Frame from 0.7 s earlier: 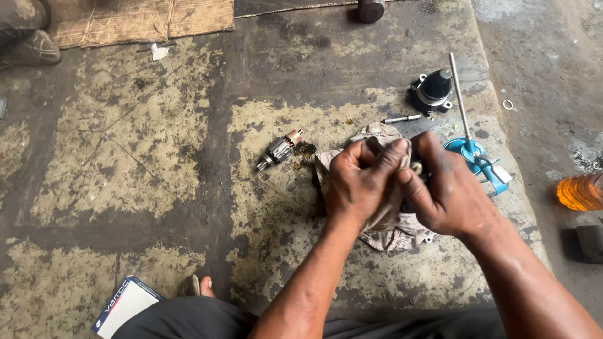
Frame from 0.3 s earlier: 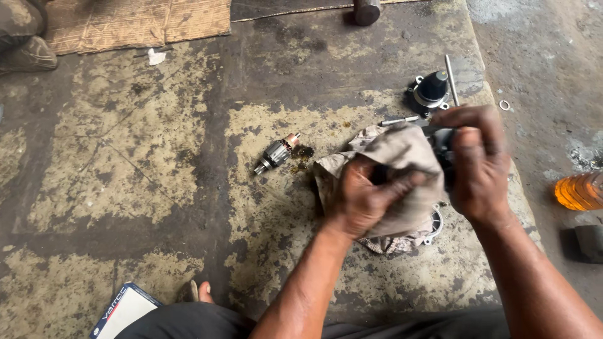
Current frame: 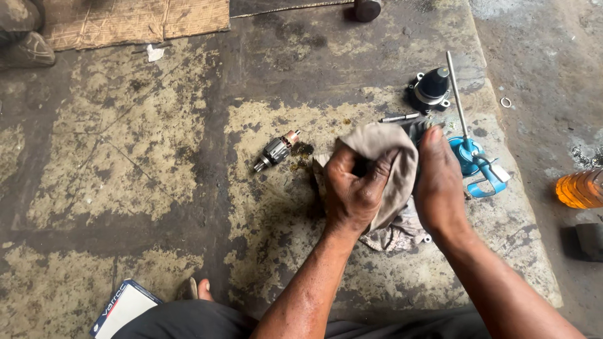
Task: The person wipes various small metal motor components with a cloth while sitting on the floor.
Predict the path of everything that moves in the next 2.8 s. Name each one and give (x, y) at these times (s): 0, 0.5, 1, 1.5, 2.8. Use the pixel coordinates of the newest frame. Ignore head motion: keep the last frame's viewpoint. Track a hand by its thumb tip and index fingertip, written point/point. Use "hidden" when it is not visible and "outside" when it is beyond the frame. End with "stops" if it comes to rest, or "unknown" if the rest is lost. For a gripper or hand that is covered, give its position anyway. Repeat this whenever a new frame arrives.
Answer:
stained beige wiping cloth: (391, 165) (368, 171) (381, 181) (392, 174) (388, 170)
black metal motor end cover: (420, 141) (411, 162) (421, 172) (420, 181) (409, 181)
left hand: (391, 153)/(389, 145) (341, 133)/(364, 134) (392, 152)/(403, 145) (390, 155)/(400, 147) (381, 153)/(398, 165)
right hand: (433, 134)/(409, 132) (455, 134)/(414, 131) (442, 131)/(425, 145) (454, 116)/(436, 136) (418, 175)/(443, 157)

